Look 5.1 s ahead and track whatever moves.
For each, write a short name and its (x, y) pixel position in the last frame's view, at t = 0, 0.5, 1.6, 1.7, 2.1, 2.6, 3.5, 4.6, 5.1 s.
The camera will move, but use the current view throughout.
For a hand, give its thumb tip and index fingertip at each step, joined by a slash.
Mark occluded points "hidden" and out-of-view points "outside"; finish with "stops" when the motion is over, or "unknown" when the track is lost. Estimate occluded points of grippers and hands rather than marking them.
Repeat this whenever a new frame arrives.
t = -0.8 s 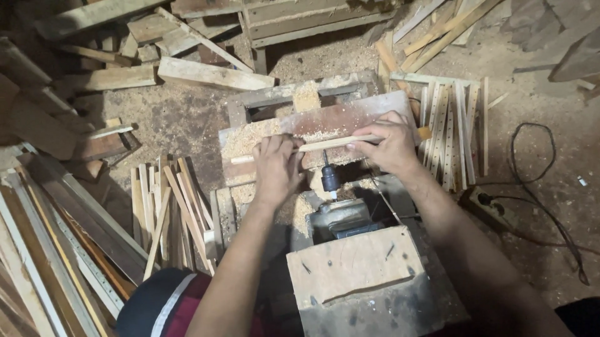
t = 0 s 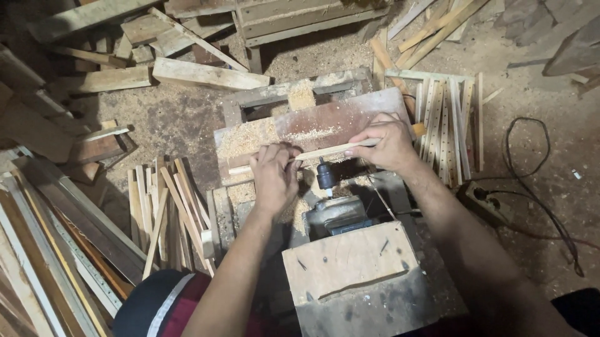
thin pale wooden stick: (311, 154) (300, 148) (296, 152) (291, 148) (284, 152) (285, 155) (271, 155) (267, 151) (261, 158)
left hand: (299, 159)/(300, 158) (294, 155)/(295, 147) (297, 156)/(295, 154) (292, 152)/(290, 149) (298, 155)/(297, 150) (301, 157)/(299, 153) (301, 153)/(299, 150) (297, 152)/(296, 146) (304, 151)/(304, 148)
right hand: (350, 153)/(353, 143) (348, 146)/(348, 136) (347, 149)/(347, 138) (345, 144)/(347, 132) (343, 147)/(343, 137) (346, 148)/(345, 140) (342, 145)/(341, 136) (339, 145)/(337, 137) (335, 147)/(334, 139)

